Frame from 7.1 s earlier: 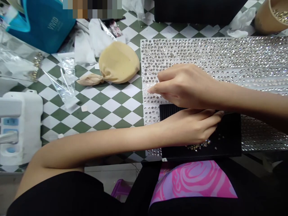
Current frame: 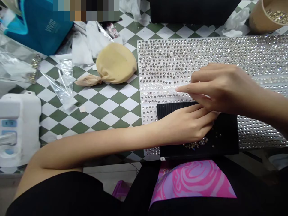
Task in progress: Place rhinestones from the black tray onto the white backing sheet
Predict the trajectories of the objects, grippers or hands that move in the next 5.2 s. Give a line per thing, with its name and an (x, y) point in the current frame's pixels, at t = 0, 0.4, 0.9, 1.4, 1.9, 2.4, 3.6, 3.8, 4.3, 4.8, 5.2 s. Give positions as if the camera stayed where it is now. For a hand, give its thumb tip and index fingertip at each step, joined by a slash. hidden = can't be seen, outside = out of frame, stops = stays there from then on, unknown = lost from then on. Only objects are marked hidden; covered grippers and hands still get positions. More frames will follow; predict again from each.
white paper-like applicator: (207, 96) (210, 96) (212, 96) (216, 96) (218, 97) (221, 97) (231, 97) (234, 97) (236, 97) (242, 98) (246, 98)
right hand: (190, 91)/(183, 92) (192, 90)/(187, 92) (196, 90)/(187, 91) (198, 92)/(188, 92) (201, 93)/(191, 92) (204, 91)/(195, 92) (213, 92)/(201, 91) (218, 91)/(204, 91) (218, 93)/(207, 91) (222, 92)/(214, 91) (226, 93)/(215, 91)

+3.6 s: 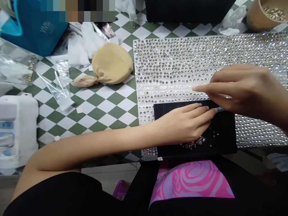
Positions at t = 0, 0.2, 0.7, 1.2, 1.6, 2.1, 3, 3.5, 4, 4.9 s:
white paper-like applicator: (227, 97) (230, 96) (232, 97) (239, 97) (243, 97) (245, 97) (251, 98) (253, 96) (255, 98) (266, 98)
green rhinestone picker pencil: (219, 110) (220, 109) (221, 109) (222, 109) (223, 108) (224, 108) stops
right hand: (210, 91)/(197, 90) (214, 90)/(201, 90) (215, 92)/(204, 91) (219, 92)/(210, 91) (222, 92)/(211, 90) (224, 93)/(213, 91) (229, 94)/(220, 90) (230, 94)/(222, 85) (231, 95)/(223, 90) (239, 94)/(231, 85)

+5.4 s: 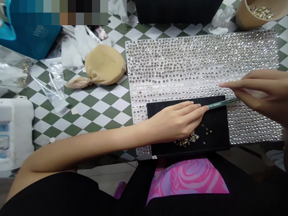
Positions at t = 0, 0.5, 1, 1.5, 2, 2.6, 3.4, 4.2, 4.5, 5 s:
white paper-like applicator: (256, 94) (259, 94) (252, 85) (272, 75) outside (271, 81) (267, 81) (266, 82) (265, 82) (268, 82)
right hand: (232, 92)/(224, 84) (235, 91)/(229, 83) (249, 86)/(252, 69) (264, 88)/outside outside (262, 81)/(260, 77) (256, 80)/(254, 76) (252, 82)/(252, 78) (253, 81)/(253, 78) (257, 80)/(256, 76)

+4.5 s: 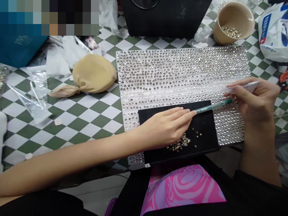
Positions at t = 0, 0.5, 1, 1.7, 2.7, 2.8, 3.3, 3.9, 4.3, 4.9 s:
white paper-like applicator: (241, 88) (243, 88) (244, 88) (249, 89) (259, 88) (257, 89) (253, 90) (255, 91) (254, 91) (257, 92)
right hand: (231, 88)/(231, 85) (234, 87)/(233, 84) (235, 87)/(235, 83) (237, 88)/(237, 84) (247, 88)/(248, 83) (246, 89)/(247, 84) (242, 90)/(243, 86) (244, 90)/(246, 88) (243, 90)/(245, 87) (246, 91)/(248, 87)

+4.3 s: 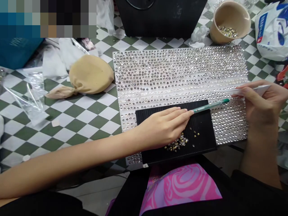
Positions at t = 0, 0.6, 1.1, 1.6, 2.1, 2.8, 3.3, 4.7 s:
white paper-like applicator: (250, 91) (253, 91) (258, 90) (255, 91) (260, 92) (264, 93) (267, 93) (269, 93)
right hand: (240, 90)/(242, 86) (243, 90)/(245, 86) (248, 89)/(249, 86) (246, 90)/(247, 87) (250, 91)/(251, 88) (255, 92)/(258, 92) (256, 92)/(263, 91) (260, 92)/(273, 94)

